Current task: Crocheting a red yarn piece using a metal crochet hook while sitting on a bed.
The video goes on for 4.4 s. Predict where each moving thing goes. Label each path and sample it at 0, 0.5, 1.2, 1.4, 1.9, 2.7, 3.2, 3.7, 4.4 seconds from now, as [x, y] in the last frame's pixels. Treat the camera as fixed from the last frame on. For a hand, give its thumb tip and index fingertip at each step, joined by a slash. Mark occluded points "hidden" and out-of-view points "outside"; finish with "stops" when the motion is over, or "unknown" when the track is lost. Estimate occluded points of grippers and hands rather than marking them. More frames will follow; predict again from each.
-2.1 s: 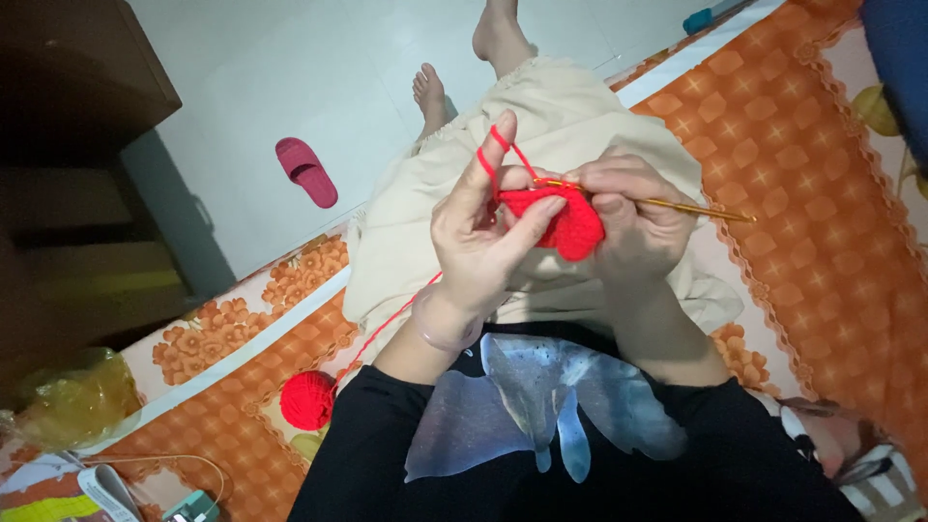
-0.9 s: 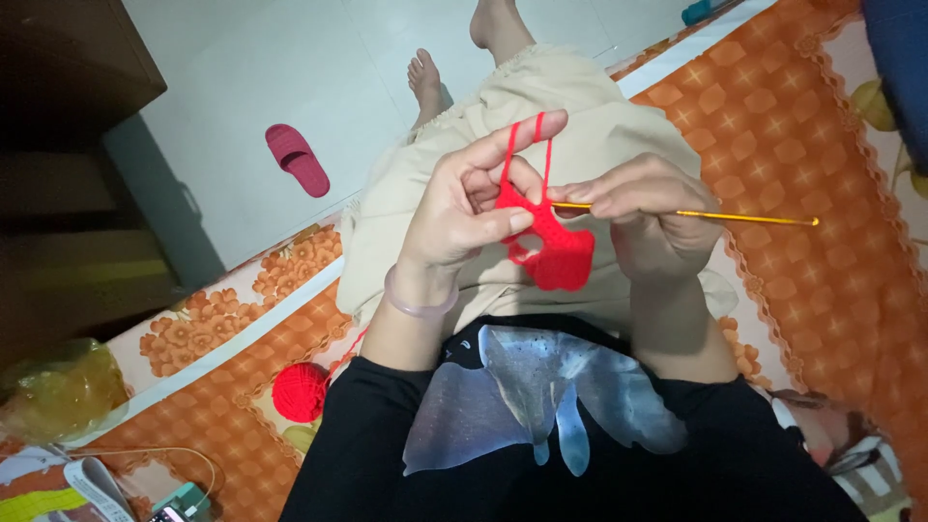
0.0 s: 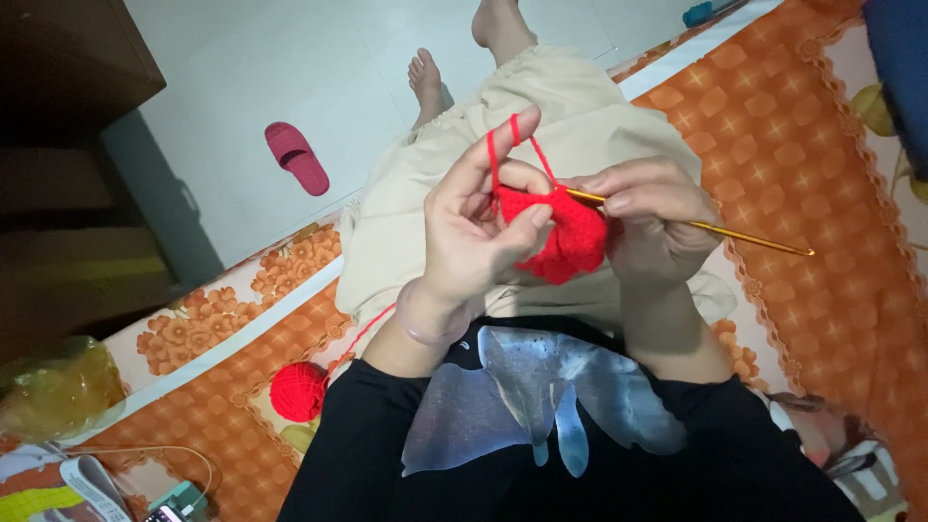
gold metal crochet hook: [682, 220] [690, 204] [652, 172] [657, 158] [690, 148] [654, 242] [691, 210] [681, 225] [635, 180]
red crocheted piece: [561, 232] [552, 254] [569, 226] [570, 229] [574, 223] [570, 193] [581, 204] [568, 211] [569, 222]
left hand: [546, 206]/[524, 118] [534, 227]/[558, 135] [564, 190]/[546, 115] [551, 195]/[540, 128] [542, 195]/[537, 134] [563, 184]/[519, 117] [570, 186]/[534, 106] [548, 187]/[534, 112] [574, 184]/[566, 131]
right hand: [630, 202]/[608, 204] [649, 207]/[617, 212] [630, 169]/[603, 173] [633, 152]/[611, 165] [629, 157]/[611, 169] [591, 204]/[586, 178] [646, 202]/[614, 186] [621, 208]/[594, 197] [598, 179]/[586, 172]

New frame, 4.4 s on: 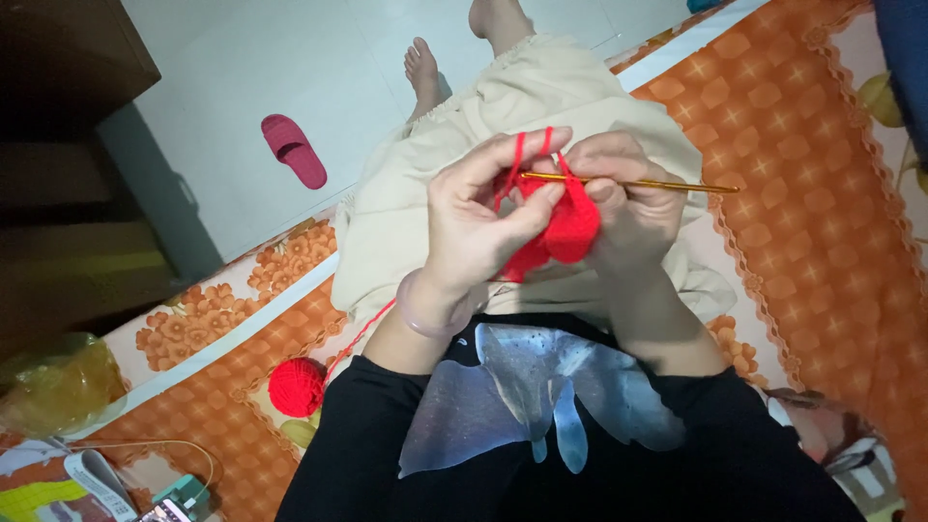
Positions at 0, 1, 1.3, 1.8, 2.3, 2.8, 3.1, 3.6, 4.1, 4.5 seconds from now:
gold metal crochet hook: [629, 181] [617, 138] [622, 172] [677, 203] [686, 183] [654, 196] [680, 222] [680, 198] [663, 192] [691, 189]
red crocheted piece: [561, 225] [572, 196] [561, 202] [559, 225] [547, 249] [561, 240] [577, 254] [584, 273] [586, 264] [591, 245]
left hand: [566, 186]/[557, 132] [568, 162]/[553, 138] [568, 178]/[527, 107] [552, 194]/[526, 120] [541, 206]/[552, 135] [560, 196]/[564, 153] [569, 210]/[579, 185] [559, 269]/[575, 197] [567, 217]/[554, 162] [575, 207]/[568, 161]
right hand: [590, 180]/[580, 172] [617, 132]/[592, 118] [610, 171]/[590, 162] [624, 195]/[599, 189] [645, 192]/[607, 190] [637, 195]/[620, 190] [639, 221]/[630, 204] [647, 199]/[633, 191] [632, 193]/[613, 185] [641, 188]/[626, 182]

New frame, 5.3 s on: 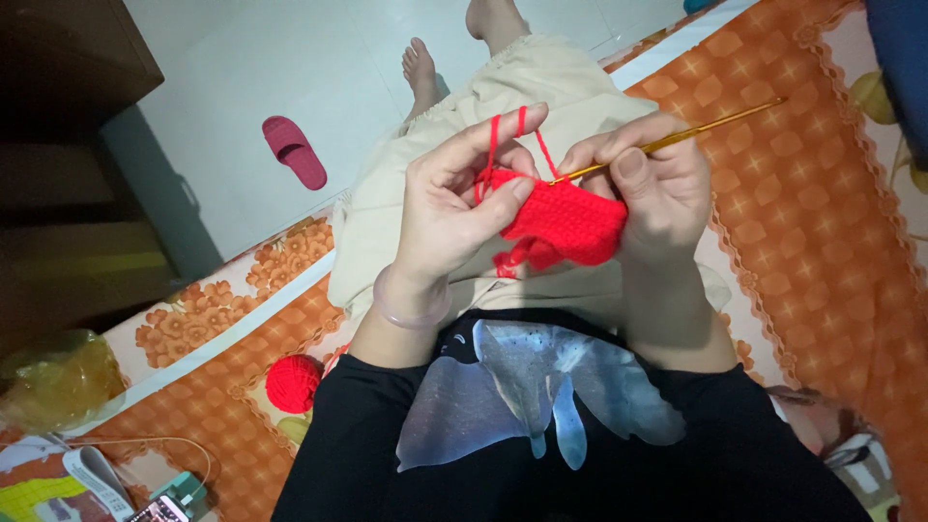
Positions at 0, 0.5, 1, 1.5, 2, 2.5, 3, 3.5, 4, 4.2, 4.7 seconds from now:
gold metal crochet hook: [668, 141] [696, 175] [653, 224] [645, 150] [667, 178] [692, 295] [751, 306] [683, 420] [636, 367] [691, 329] [729, 174]
red crocheted piece: [561, 222] [557, 213] [545, 201] [557, 221] [561, 246] [542, 326] [595, 293] [586, 345] [536, 316] [562, 279] [605, 237]
left hand: [532, 182]/[531, 117] [528, 178]/[527, 115] [529, 167]/[518, 105] [548, 179]/[516, 99] [540, 198]/[536, 115] [521, 275]/[535, 200] [566, 251]/[582, 185] [572, 303]/[545, 228] [525, 284]/[485, 200] [549, 237]/[520, 150] [577, 159]/[579, 98]
right hand: [623, 155]/[607, 158] [615, 178]/[594, 172] [587, 198]/[567, 183] [610, 156]/[590, 152] [630, 178]/[605, 173] [621, 292]/[614, 273] [658, 285]/[640, 262] [630, 365]/[617, 329] [576, 347]/[569, 299] [624, 313]/[612, 272] [691, 171]/[661, 169]

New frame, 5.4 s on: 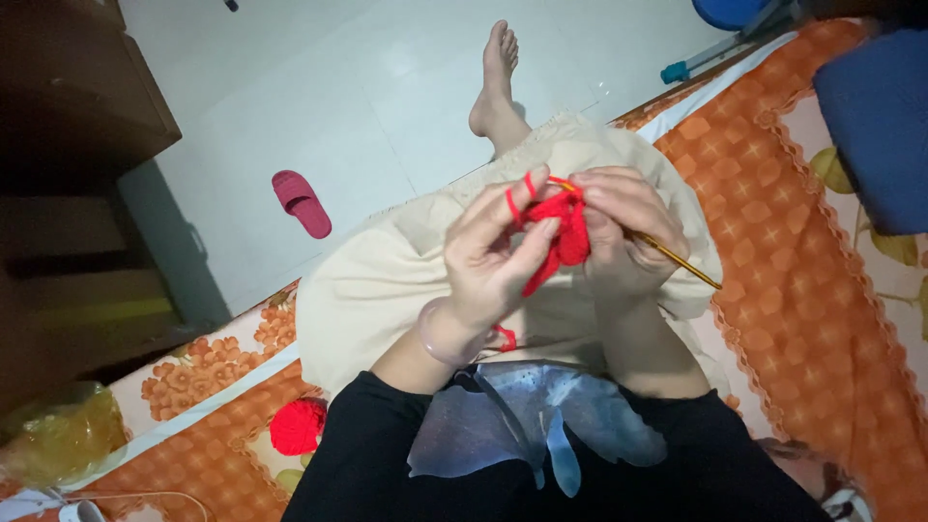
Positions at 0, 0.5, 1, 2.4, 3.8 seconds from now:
gold metal crochet hook: [635, 232] [633, 197] [629, 212] [643, 284] [629, 246]
red crocheted piece: [560, 233] [570, 231] [551, 248] [543, 274] [541, 259]
left hand: [553, 218]/[538, 169] [528, 219]/[534, 176] [540, 235]/[518, 160] [538, 246]/[519, 172] [547, 233]/[511, 166]
right hand: [577, 205]/[582, 195] [609, 191]/[604, 185] [589, 212]/[589, 206] [574, 263]/[576, 263] [570, 238]/[577, 236]

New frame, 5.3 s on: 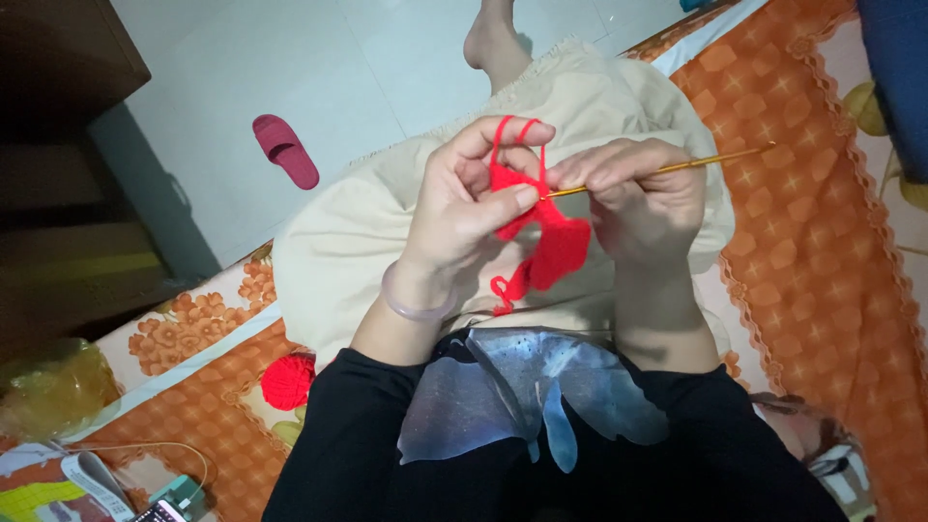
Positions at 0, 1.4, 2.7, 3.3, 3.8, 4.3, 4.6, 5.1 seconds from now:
gold metal crochet hook: [655, 171] [649, 140] [702, 171] [670, 134] [684, 137] [662, 171] [618, 239] [632, 308]
red crocheted piece: [545, 235] [551, 215] [546, 211] [555, 219] [550, 216] [544, 223] [503, 247] [521, 322]
left hand: [546, 198]/[546, 128] [533, 187]/[518, 119] [529, 181]/[516, 122] [540, 187]/[512, 109] [536, 185]/[506, 108] [526, 187]/[501, 109] [505, 214]/[479, 113] [521, 282]/[496, 200]
right hand: [594, 186]/[596, 186] [601, 153]/[580, 150] [601, 170]/[590, 160] [612, 155]/[602, 146] [599, 160]/[595, 153] [596, 181]/[582, 181] [556, 221]/[553, 214] [578, 297]/[581, 273]

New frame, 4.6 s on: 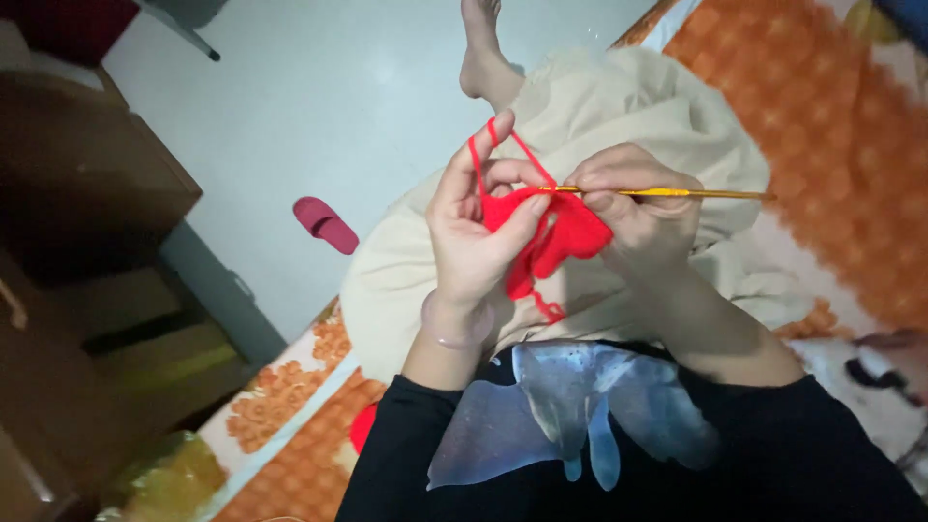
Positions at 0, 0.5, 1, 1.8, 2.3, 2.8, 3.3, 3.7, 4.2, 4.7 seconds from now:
gold metal crochet hook: [655, 191] [688, 252] [655, 225] [667, 163] [668, 142] [676, 134] [715, 173] [700, 212] [670, 220] [667, 226]
red crocheted piece: [551, 229] [586, 293] [587, 262] [612, 233] [605, 226] [600, 224] [593, 224] [594, 224] [599, 219] [586, 226]
left hand: [545, 198]/[500, 120] [576, 257]/[534, 187] [589, 225]/[555, 177] [593, 210]/[564, 138] [577, 198]/[554, 147] [574, 198]/[552, 146] [571, 192]/[556, 149] [586, 193]/[557, 148] [591, 195]/[539, 148] [576, 195]/[537, 141]
right hand: [593, 192]/[588, 188] [634, 253]/[629, 234] [598, 230]/[603, 218] [636, 176]/[632, 177] [640, 161]/[635, 161] [640, 161]/[635, 159] [641, 182]/[637, 177] [633, 194]/[631, 193] [633, 191]/[625, 187] [632, 206]/[621, 207]

